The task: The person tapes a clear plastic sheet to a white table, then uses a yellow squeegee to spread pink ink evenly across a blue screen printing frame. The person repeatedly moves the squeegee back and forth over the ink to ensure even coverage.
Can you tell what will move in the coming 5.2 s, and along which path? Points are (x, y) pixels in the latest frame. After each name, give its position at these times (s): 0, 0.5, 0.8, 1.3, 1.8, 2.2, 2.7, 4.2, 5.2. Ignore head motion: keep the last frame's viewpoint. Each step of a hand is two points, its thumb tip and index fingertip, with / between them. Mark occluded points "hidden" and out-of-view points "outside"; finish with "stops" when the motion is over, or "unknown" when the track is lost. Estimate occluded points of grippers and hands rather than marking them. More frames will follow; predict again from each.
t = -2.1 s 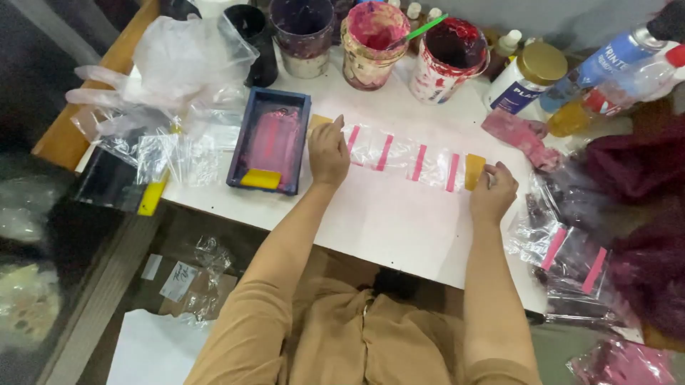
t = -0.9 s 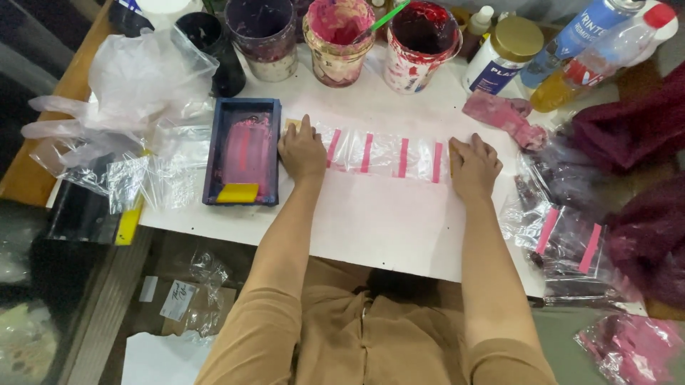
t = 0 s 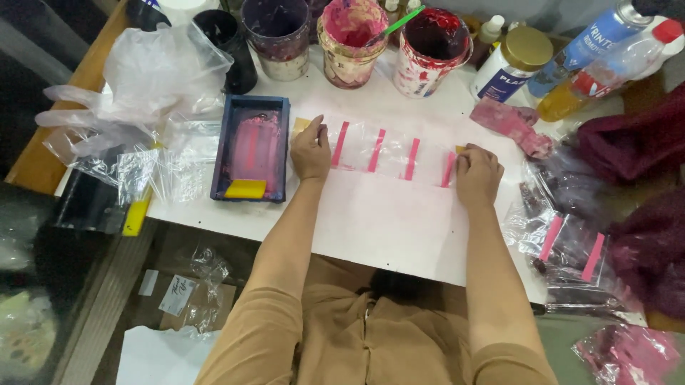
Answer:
clear plastic sheet with pink stripes: (394, 155) (395, 154) (392, 158) (395, 156) (406, 182) (555, 224) (587, 234) (601, 238) (601, 238)
left hand: (324, 130)/(322, 117) (323, 129)/(322, 115) (325, 129)/(324, 118) (326, 129)/(325, 119) (351, 134)/(354, 125) (529, 141)/(543, 129) (603, 150)/(625, 149) (322, 192)/(319, 201) (166, 142)/(129, 130)
right hand: (461, 157)/(460, 158) (471, 160)/(469, 160) (465, 162)/(466, 160) (465, 163)/(469, 158) (472, 214)/(477, 210) (615, 300)/(626, 301) (624, 315)/(628, 316) (357, 176)/(360, 172) (362, 178)/(361, 175)

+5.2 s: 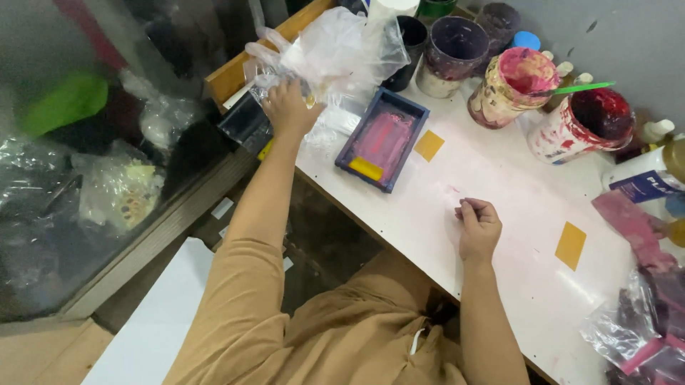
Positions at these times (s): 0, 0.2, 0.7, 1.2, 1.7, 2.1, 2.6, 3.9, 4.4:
plain clear plastic sheet: hidden (291, 110) (439, 194) (477, 218) (508, 215) (512, 212) (503, 205) stops
left hand: (321, 105)/(301, 83) (299, 107)/(296, 105) (441, 187)/(449, 181) (473, 210)/(476, 200) (476, 186)/(483, 166) (499, 215)/(488, 193) (460, 183)/(452, 174) (452, 160)/(460, 137) (469, 180)/(470, 167)
right hand: (465, 206)/(466, 202) (464, 206)/(463, 203) (482, 212)/(472, 196) (517, 217)/(524, 221) (569, 242)/(582, 241) (577, 237)/(580, 238) (578, 236)/(589, 236) (580, 233)/(593, 230) (530, 228)/(561, 227)

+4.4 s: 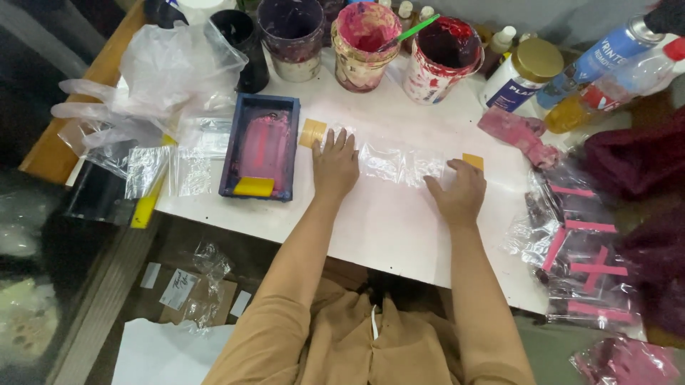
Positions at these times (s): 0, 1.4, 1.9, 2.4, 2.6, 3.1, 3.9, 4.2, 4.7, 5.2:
right hand: (426, 176)/(451, 164) (457, 178)/(461, 174) (459, 178)/(458, 166) (361, 157)/(369, 144) (364, 162)/(381, 146) (408, 175)/(436, 161) (410, 183)/(438, 170) (414, 178)/(445, 165) (469, 176)/(459, 167) (471, 176)/(463, 165)

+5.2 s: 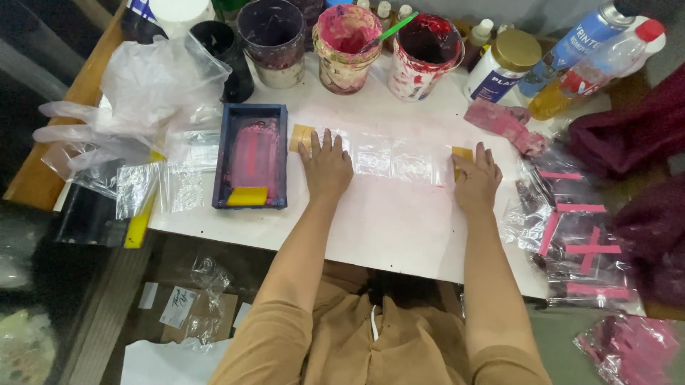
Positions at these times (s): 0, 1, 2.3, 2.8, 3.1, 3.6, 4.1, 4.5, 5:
right hand: (461, 167)/(453, 157) (447, 171)/(474, 149) (447, 170)/(475, 149) (450, 170)/(455, 152) (456, 175)/(450, 165) (460, 170)/(458, 160) (435, 170)/(447, 154) (443, 165)/(456, 154) (345, 146)/(363, 126)

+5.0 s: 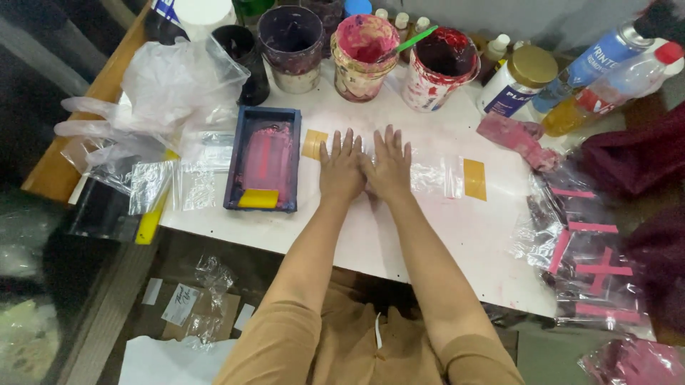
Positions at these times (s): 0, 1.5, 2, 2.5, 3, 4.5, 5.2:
blue screen printing frame with yellow squeegee: (263, 158) (263, 158) (263, 158) (263, 158) (263, 158) (393, 175) (458, 175)
left hand: (363, 163)/(359, 139) (360, 158)/(357, 141) (359, 158)/(356, 141) (362, 156)/(352, 137) (323, 172)/(314, 150) (374, 241)/(356, 177) (426, 223)/(425, 176)
right hand: (358, 152)/(376, 133) (416, 172)/(441, 156) (414, 171)/(442, 156) (416, 169)/(448, 155) (421, 169)/(444, 149) (427, 216)/(431, 197) (485, 222)/(488, 205)

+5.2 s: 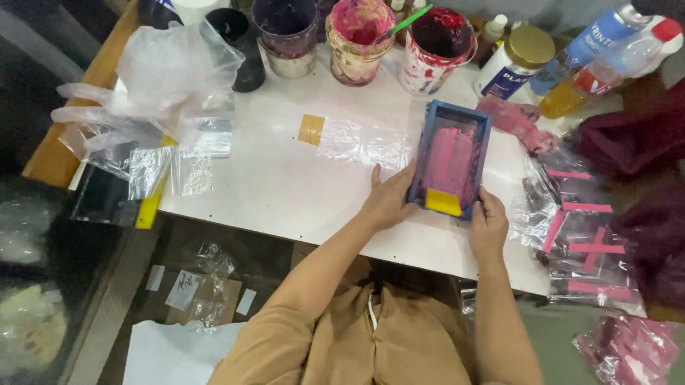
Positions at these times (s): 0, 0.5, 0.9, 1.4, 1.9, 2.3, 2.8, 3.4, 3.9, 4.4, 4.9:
blue screen printing frame with yellow squeegee: (451, 159) (455, 158) (447, 159) (446, 156) (428, 150) (432, 155) (433, 152) (438, 156) stops
left hand: (419, 207)/(417, 160) (422, 212)/(420, 165) (423, 207)/(419, 159) (422, 205)/(419, 157) (409, 204)/(400, 157) (409, 206)/(402, 158) (412, 202)/(399, 155) (416, 204)/(408, 157) stops
right hand: (478, 205)/(480, 189) (479, 206)/(483, 190) (476, 198)/(478, 183) (475, 196)/(477, 182) (459, 195)/(460, 175) (462, 195)/(461, 180) (468, 192)/(464, 173) (468, 195)/(469, 180) (468, 193)/(469, 179) (468, 194)/(470, 179) (471, 192)/(476, 180)

